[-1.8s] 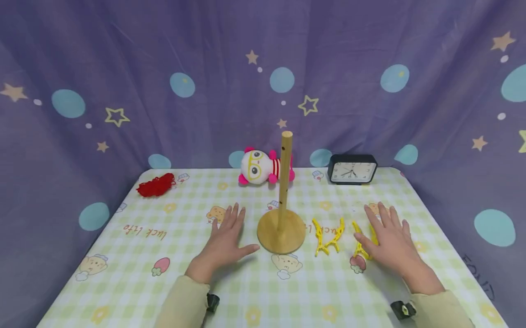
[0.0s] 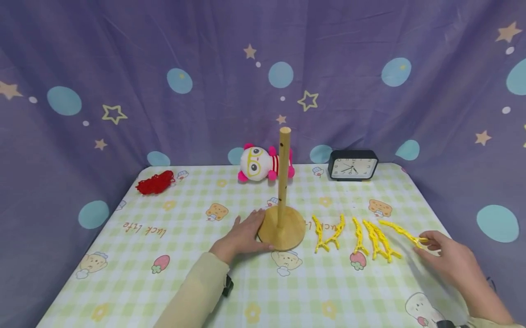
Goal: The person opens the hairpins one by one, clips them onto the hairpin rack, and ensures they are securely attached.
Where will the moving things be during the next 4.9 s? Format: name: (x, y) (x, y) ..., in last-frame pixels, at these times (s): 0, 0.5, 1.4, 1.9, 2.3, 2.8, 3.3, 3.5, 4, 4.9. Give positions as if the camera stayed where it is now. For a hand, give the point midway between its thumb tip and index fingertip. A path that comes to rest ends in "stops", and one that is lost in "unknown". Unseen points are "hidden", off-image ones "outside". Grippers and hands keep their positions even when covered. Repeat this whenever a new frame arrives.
yellow hairpin: (406, 234) (368, 218) (311, 210) (285, 211) (283, 215) stops
yellow hairpin: (384, 241) (384, 241) (384, 241) (384, 241) (384, 241) (384, 241) (384, 241) (384, 241) (385, 240) (387, 221)
right hand: (409, 244) (373, 222) (321, 210) (295, 211) (293, 214) (317, 216) (370, 232) (378, 242) (381, 256) (386, 231)

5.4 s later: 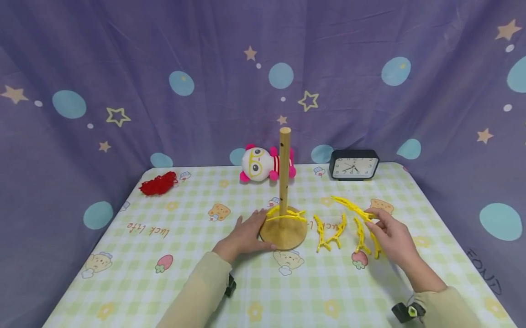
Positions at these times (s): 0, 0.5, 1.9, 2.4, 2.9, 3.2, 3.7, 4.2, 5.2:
yellow hairpin: (353, 209) (327, 200) (287, 212) stops
yellow hairpin: (376, 241) (376, 241) (376, 241) (376, 241) (376, 241) (376, 238) (376, 234) (370, 212) (294, 206)
right hand: (359, 215) (332, 204) (301, 211) (345, 228) (366, 240) (369, 249) (373, 248) (373, 221) (304, 207)

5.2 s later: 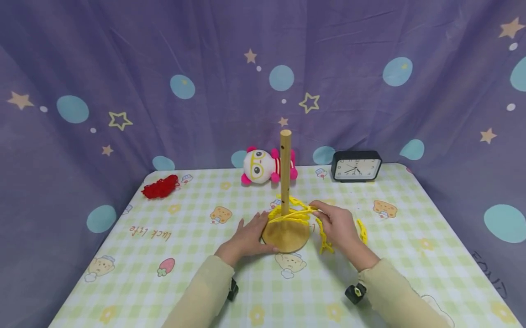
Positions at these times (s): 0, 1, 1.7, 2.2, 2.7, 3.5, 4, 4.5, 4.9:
yellow hairpin: (362, 231) (362, 231) (362, 231) (364, 237) (361, 230) (323, 207) (290, 204) stops
right hand: (306, 209) (321, 224) (357, 246) (356, 255) (359, 247) (331, 212) (299, 206) (303, 209) (329, 221)

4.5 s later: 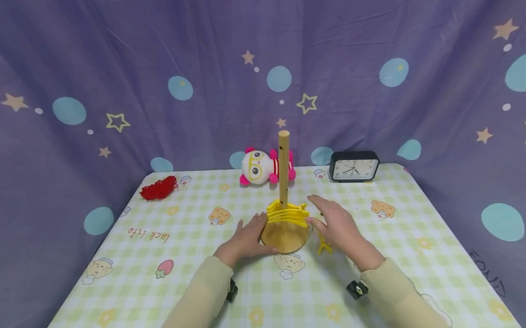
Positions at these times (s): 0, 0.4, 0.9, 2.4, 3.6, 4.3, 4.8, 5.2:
yellow hairpin: (339, 235) (339, 235) (340, 234) (334, 200) (288, 204) stops
yellow hairpin: (322, 243) (322, 243) (322, 243) (322, 243) (322, 243) (322, 243) (319, 236) (324, 232)
right hand: (301, 209) (327, 221) (330, 244) (342, 207) (301, 203) (318, 246) (317, 252) (324, 244)

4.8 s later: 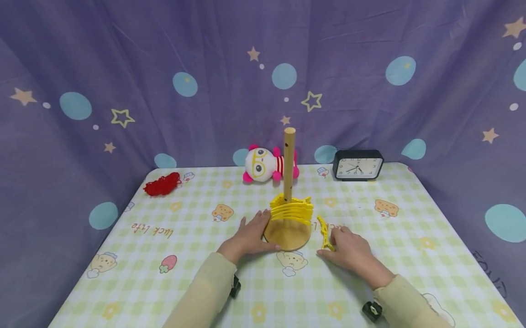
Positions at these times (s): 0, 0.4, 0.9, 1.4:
yellow hairpin: (325, 233) (329, 229) (338, 208) (333, 199)
right hand: (320, 250) (327, 242) (346, 213) (348, 201)

